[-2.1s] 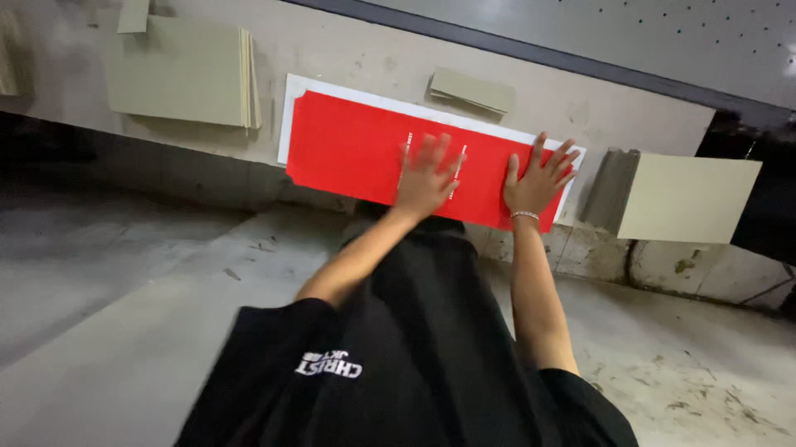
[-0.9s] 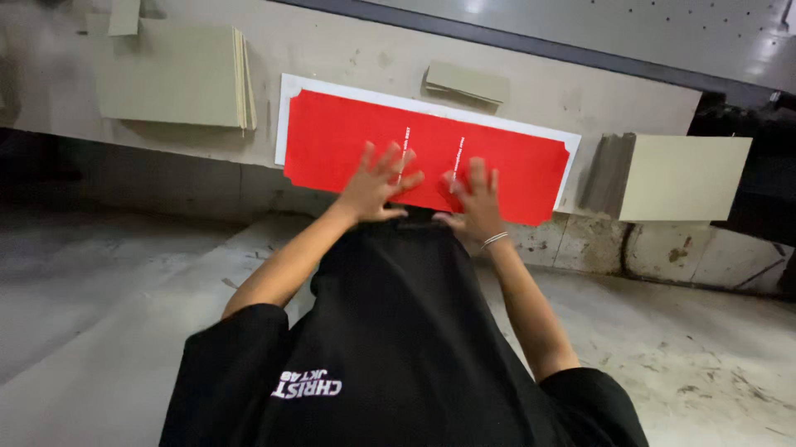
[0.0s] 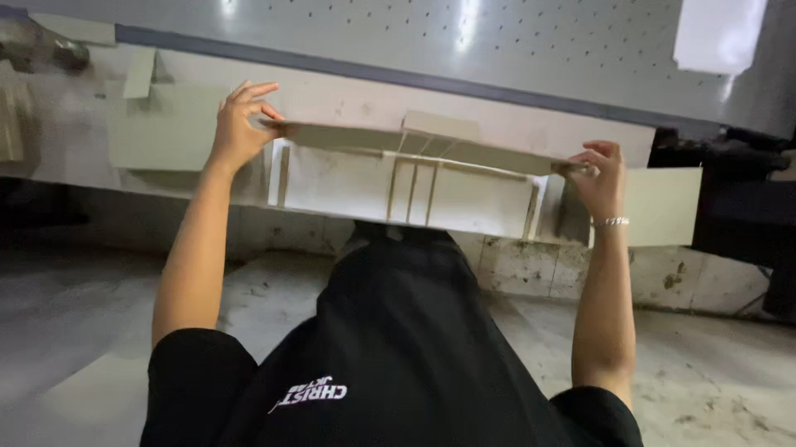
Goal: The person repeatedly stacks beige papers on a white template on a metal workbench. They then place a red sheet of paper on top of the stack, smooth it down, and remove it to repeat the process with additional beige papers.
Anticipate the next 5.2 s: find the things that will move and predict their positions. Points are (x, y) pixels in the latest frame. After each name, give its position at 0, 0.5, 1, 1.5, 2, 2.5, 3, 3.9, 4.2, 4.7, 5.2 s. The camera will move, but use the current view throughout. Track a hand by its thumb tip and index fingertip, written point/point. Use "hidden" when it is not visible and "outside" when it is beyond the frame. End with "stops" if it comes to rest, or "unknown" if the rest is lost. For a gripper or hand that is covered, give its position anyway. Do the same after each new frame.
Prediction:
red cover sheet: (423, 147) outside outside outside outside outside outside hidden hidden hidden hidden
large beige board: (657, 206) (657, 206) (657, 206) (630, 213) (510, 223) (481, 209) stops
large beige board: (164, 127) (164, 127) (164, 127) (164, 127) (164, 127) (164, 127) (181, 129) (331, 190) (338, 192) (340, 187) (335, 182)
left hand: (294, 132)/(282, 123) outside (363, 193)/(362, 208) (406, 158)/(405, 169) (352, 171)/(354, 178) (227, 162)/(227, 166) (203, 182)/(188, 136) (372, 235)/(374, 212) (371, 236)/(379, 215) (353, 228)/(382, 213) (413, 147)/(408, 106)
right hand: (562, 166)/(570, 161) (596, 5)/(593, 20) (581, 224)/(620, 214) (519, 237)/(566, 205) (476, 241)/(469, 233) (451, 230)/(443, 214) (450, 242)/(441, 219) (448, 234)/(453, 207) (458, 235)/(466, 209) (455, 175)/(463, 158) (456, 141)/(459, 117)

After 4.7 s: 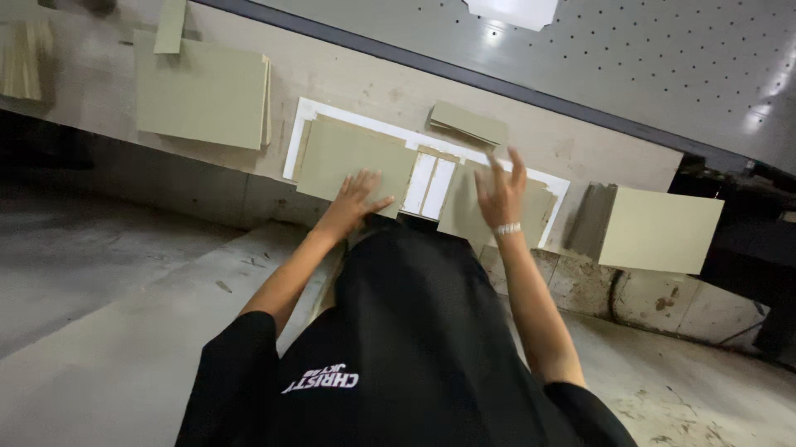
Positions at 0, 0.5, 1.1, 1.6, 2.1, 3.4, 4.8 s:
narrow beige strip: (470, 123) (462, 110) (448, 179) (446, 175) (443, 173) (445, 192) (437, 189)
narrow beige strip: hidden hidden (452, 96) (431, 175) (424, 165) (420, 177) (419, 182)
left hand: (364, 209)/(396, 199) (437, 136)/(438, 92) (437, 130)/(439, 106) (420, 208)/(425, 183) (423, 205)/(428, 181) (404, 178)/(404, 153) (422, 193)/(429, 158)
right hand: (476, 169)/(486, 154) (481, 135)/(488, 111) (432, 210)/(449, 184) (428, 208)/(443, 183) (428, 208)/(440, 184) (452, 192)/(460, 169) (444, 187)/(440, 162)

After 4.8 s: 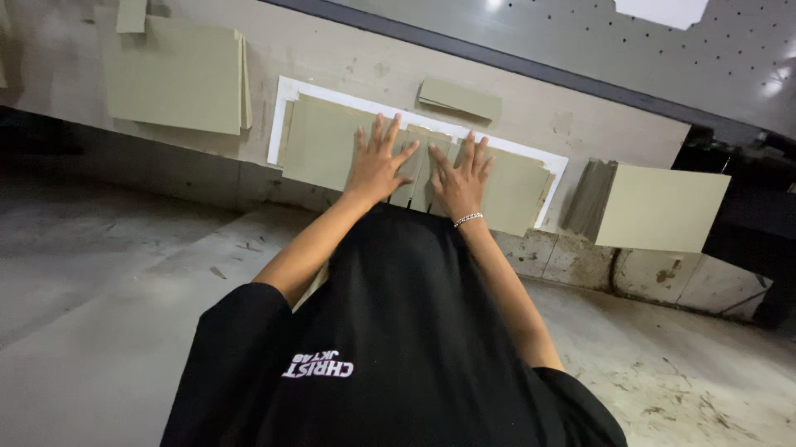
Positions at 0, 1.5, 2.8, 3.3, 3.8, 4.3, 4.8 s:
red cover sheet: (660, 11) outside (443, 145) (417, 177) (418, 179) (411, 179) (409, 179)
left hand: (411, 180)/(418, 144) (323, 197)/(331, 195) (296, 108)/(283, 73) (275, 141)/(282, 110) (278, 146)/(284, 113) stops
right hand: (435, 173)/(430, 148) outside (619, 172)/(624, 157) (533, 195)/(540, 185) stops

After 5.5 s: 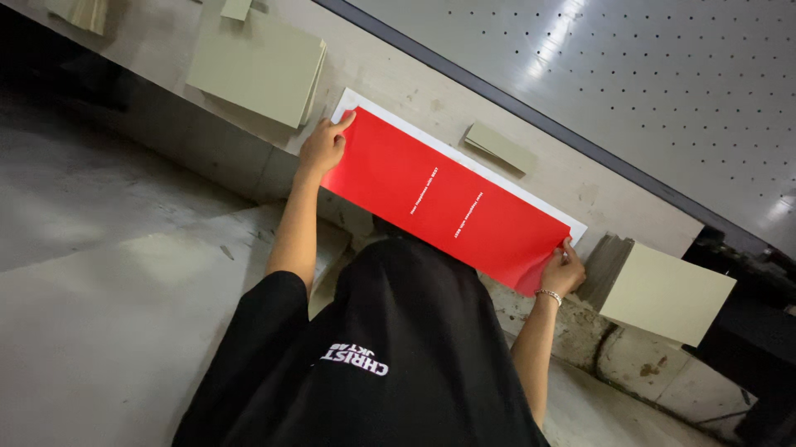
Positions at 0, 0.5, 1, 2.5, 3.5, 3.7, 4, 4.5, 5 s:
red cover sheet: (446, 202) (447, 201) (449, 204) (451, 206) (458, 202) (466, 178) (506, 113) outside outside
large beige board: hidden hidden hidden hidden hidden hidden (588, 169) outside outside
large beige board: hidden hidden hidden hidden hidden hidden (414, 83) outside outside
narrow beige strip: hidden hidden hidden hidden hidden hidden (519, 130) outside outside
narrow beige strip: hidden hidden hidden hidden hidden hidden (494, 117) outside outside
left hand: (340, 141)/(358, 114) (346, 137)/(355, 116) (365, 140)/(360, 112) (349, 136)/(352, 104) (412, 191)/(427, 182) (352, 130)/(350, 122) (369, 34)/outside (396, 63)/(393, 66) (412, 163)/(406, 175)
right hand: (556, 250)/(563, 240) (561, 247)/(573, 240) (488, 197)/(505, 186) (542, 232)/(580, 227) (502, 246)/(494, 233) (589, 257)/(590, 253) (663, 181)/(671, 176) (595, 147)/(612, 140) (576, 275)/(585, 273)

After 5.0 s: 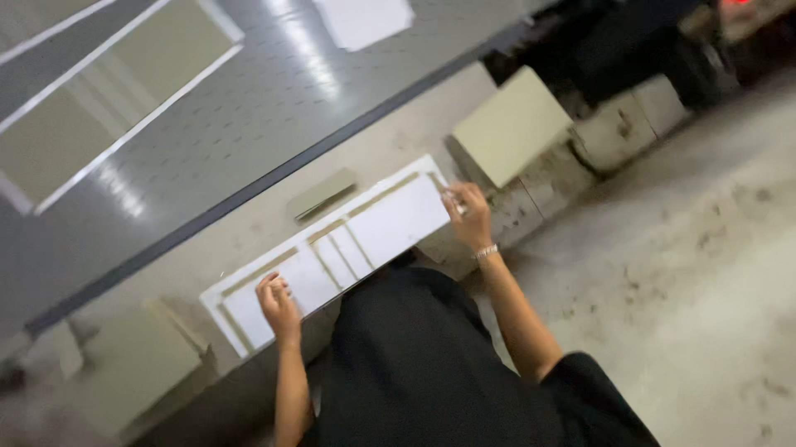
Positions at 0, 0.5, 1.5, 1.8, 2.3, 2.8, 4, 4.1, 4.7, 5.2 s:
large beige board: (512, 125) (505, 128) (408, 226) (403, 220) (395, 230) stops
large beige board: (131, 370) (131, 370) (126, 368) (133, 378) (277, 322) (278, 319) (276, 303) stops
narrow beige strip: hidden hidden (325, 187) (325, 187) (325, 187) (325, 187) (316, 187) (331, 182) (353, 249) (345, 248)
narrow beige strip: hidden hidden hidden hidden hidden hidden hidden hidden (302, 241) (328, 261)
left hand: (278, 281)/(286, 290) (294, 268)/(297, 266) (175, 394)/(149, 365) (155, 388)/(151, 367) (316, 326)/(314, 311) (318, 321)/(318, 309) (310, 239)/(289, 219) (310, 218)/(283, 191) (308, 269)/(287, 252) (344, 287)/(323, 271)
right hand: (444, 197)/(446, 189) (487, 186)/(479, 150) (395, 268)/(374, 268) (390, 265)/(369, 264) (387, 276)/(373, 237) (370, 259)/(356, 227) (337, 197)/(324, 176) (344, 205)/(339, 179) (361, 282)/(355, 253) (358, 281)/(349, 256)

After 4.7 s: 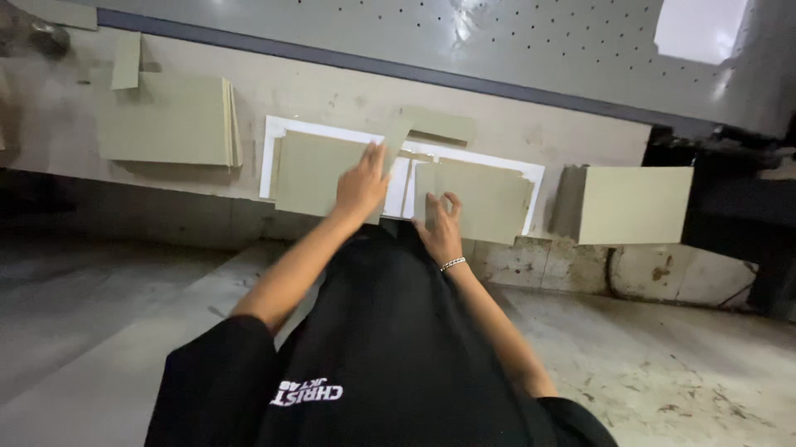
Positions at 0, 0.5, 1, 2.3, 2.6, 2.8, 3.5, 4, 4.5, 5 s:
red cover sheet: (700, 29) (700, 29) (700, 29) (700, 29) (700, 29) (700, 29) (523, 61) (553, 114) (413, 191) (413, 199)
narrow beige strip: (392, 147) (398, 181) (399, 177) (393, 191) (393, 191) (393, 191) (393, 191) (393, 191) hidden hidden
left hand: (386, 175)/(380, 146) (401, 214)/(394, 187) (392, 205)/(395, 184) (356, 186)/(356, 186) (349, 207)/(342, 220) (355, 214)/(347, 222) (404, 83)/(401, 74) (359, 100)/(359, 90) (260, 158)/(260, 138) (267, 172)/(270, 150)
right hand: (413, 222)/(429, 195) (410, 218)/(421, 192) (407, 209)/(415, 191) (463, 152)/(480, 129) (492, 51)/(524, 7) (481, 29)/outside (611, 58)/(624, 70) outside (528, 201)/(534, 183) (516, 205)/(524, 193)

